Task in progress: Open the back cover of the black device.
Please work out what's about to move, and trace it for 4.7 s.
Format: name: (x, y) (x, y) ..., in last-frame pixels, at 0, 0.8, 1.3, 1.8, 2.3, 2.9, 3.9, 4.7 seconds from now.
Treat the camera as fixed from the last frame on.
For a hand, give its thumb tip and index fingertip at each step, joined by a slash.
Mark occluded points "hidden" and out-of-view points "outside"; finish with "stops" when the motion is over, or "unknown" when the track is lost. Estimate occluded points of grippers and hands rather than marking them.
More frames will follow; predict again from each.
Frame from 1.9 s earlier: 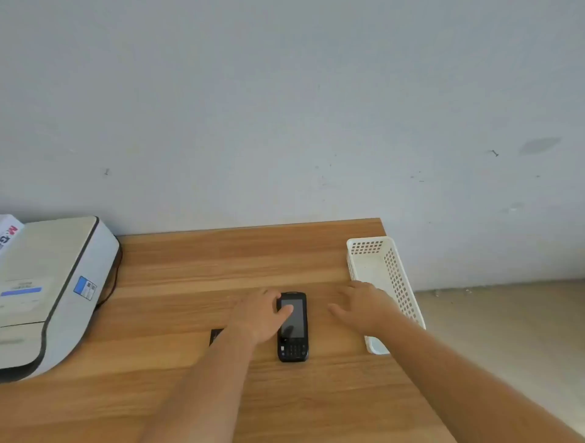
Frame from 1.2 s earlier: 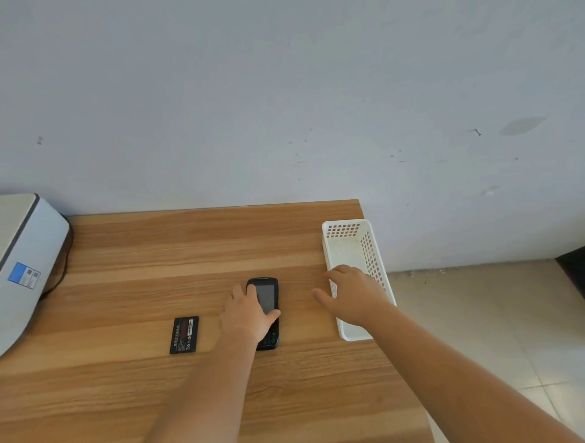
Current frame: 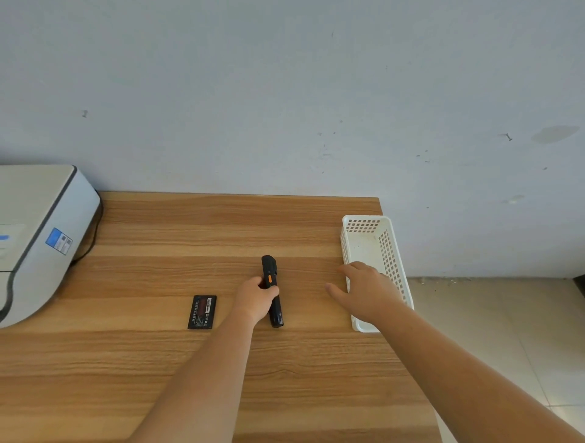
left hand: (277, 288)/(276, 288) (277, 295)/(265, 286) (273, 290)/(258, 284) (254, 291)/(245, 282) (257, 283)/(254, 270) (261, 277)/(261, 277) (261, 279)/(264, 275) (262, 274)/(265, 275)
right hand: (326, 280)/(338, 263) (328, 279)/(340, 262) (314, 279)/(325, 261) (283, 293)/(290, 279) (285, 281)/(290, 270) (283, 277)/(284, 276) stops

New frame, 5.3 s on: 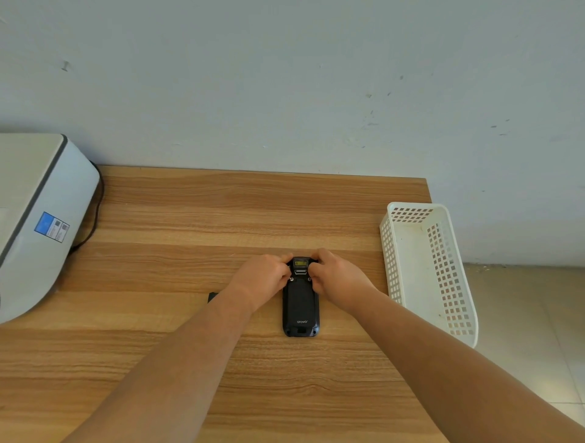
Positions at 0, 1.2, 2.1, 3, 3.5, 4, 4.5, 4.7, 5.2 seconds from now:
left hand: (288, 274)/(290, 274) (289, 271)/(285, 271) (293, 281)/(292, 270) (296, 291)/(294, 265) (297, 296)/(285, 254) (295, 304)/(276, 292) (296, 306)/(275, 298) (290, 293)/(278, 281) (288, 270)/(290, 270)
right hand: (312, 275)/(313, 271) (313, 274)/(312, 271) (312, 273)/(312, 269) (312, 270)/(311, 268) (290, 275)/(297, 250) (284, 272)/(297, 253) (287, 267)/(298, 255) (306, 261)/(307, 247) (299, 303)/(315, 254)

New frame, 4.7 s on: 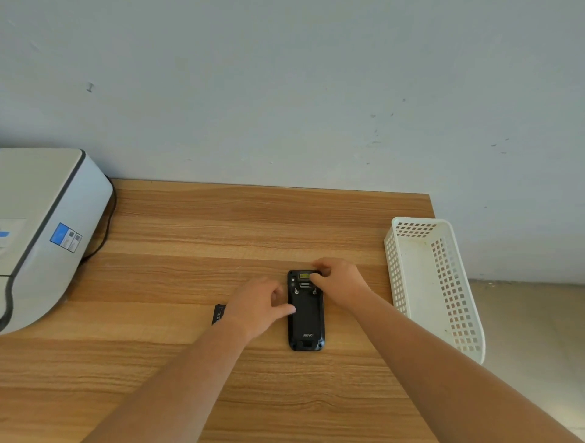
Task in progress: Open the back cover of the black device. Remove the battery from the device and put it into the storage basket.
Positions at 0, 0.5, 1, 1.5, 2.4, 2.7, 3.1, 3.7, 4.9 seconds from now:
black back cover: (306, 316) (306, 316) (306, 316) (306, 316) (307, 320) (304, 315) (297, 311) (308, 311) (356, 322)
left hand: (296, 305)/(284, 294) (294, 283)/(296, 283) (298, 281)/(297, 282) (300, 333)/(290, 274) (297, 344)/(287, 284) (278, 323)/(275, 298) (270, 329)/(261, 335) (272, 326)/(265, 335) (282, 329)/(277, 329)
right hand: (311, 274)/(313, 260) (305, 316)/(320, 267) (304, 317)/(320, 267) (314, 294)/(310, 285) (306, 299)/(307, 288) (293, 308)/(311, 283) (287, 311)/(308, 285) (296, 305)/(316, 278) (344, 318)/(360, 295)

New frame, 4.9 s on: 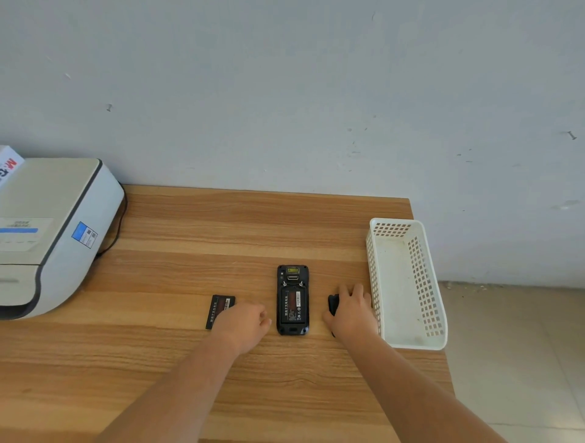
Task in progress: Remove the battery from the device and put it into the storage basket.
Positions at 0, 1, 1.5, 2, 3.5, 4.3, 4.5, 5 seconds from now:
black labeled battery: (292, 305) (292, 305) (289, 304) (287, 300) (396, 275) (386, 295) (386, 295) (391, 301)
left hand: (270, 315)/(266, 316) (267, 315)/(264, 321) (264, 318)/(264, 321) (259, 303)/(255, 302) (279, 305)/(275, 300) (270, 315)/(266, 307) (271, 315)/(268, 308) (274, 301)/(269, 302)
right hand: (326, 307)/(340, 287) (294, 318)/(288, 290) (290, 318)/(285, 281) (278, 307)/(294, 290) (387, 282)/(402, 261) (381, 300)/(391, 285) (381, 300)/(391, 285) (376, 253)/(383, 241)

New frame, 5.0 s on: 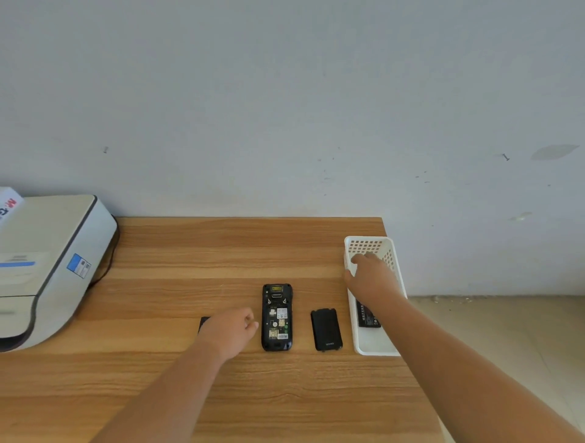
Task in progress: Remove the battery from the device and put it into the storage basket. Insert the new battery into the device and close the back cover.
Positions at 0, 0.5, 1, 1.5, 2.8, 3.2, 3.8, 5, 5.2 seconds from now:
black labeled battery: (204, 322) (204, 322) (204, 322) (211, 333) (266, 324) (275, 326) (275, 323) stops
left hand: (257, 317)/(253, 319) (234, 321)/(233, 320) (213, 319)/(210, 317) (212, 340)/(210, 316) (260, 337)/(267, 311) (269, 340)/(278, 317) (275, 331)/(279, 310) (269, 333)/(269, 304) (269, 332)/(270, 306)
right hand: (347, 267)/(354, 256) (295, 306)/(300, 299) (292, 312)/(299, 306) (292, 321)/(299, 311) (300, 318)/(305, 312) (304, 318)/(308, 311) (306, 319)/(310, 314) (283, 331)/(283, 306) (282, 329)/(283, 307)

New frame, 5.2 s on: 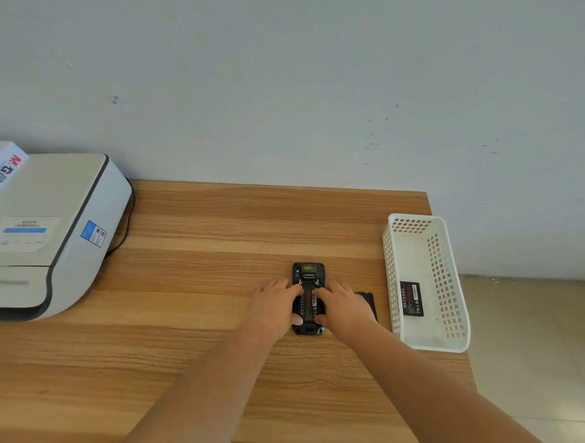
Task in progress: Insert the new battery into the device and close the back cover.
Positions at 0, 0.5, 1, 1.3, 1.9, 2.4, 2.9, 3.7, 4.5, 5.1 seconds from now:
black back cover: (367, 304) (367, 304) (367, 304) (367, 304) (362, 323) (367, 328) (336, 303) (308, 312) (306, 310) (308, 305)
left hand: (301, 316)/(301, 287) (302, 314)/(301, 281) (302, 314)/(301, 281) (302, 314)/(301, 280) (272, 318)/(266, 321) (279, 325)/(275, 328) (274, 329)/(271, 331) (269, 329)/(266, 328) (296, 306)/(292, 291) (302, 285)/(294, 283)
right hand: (316, 314)/(316, 289) (317, 312)/(315, 286) (316, 315)/(316, 287) (318, 310)/(318, 283) (362, 329)/(356, 286) (361, 309)/(354, 293) (334, 275)/(327, 269) (308, 286)/(303, 278) (307, 290)/(305, 271) (314, 286)/(324, 280)

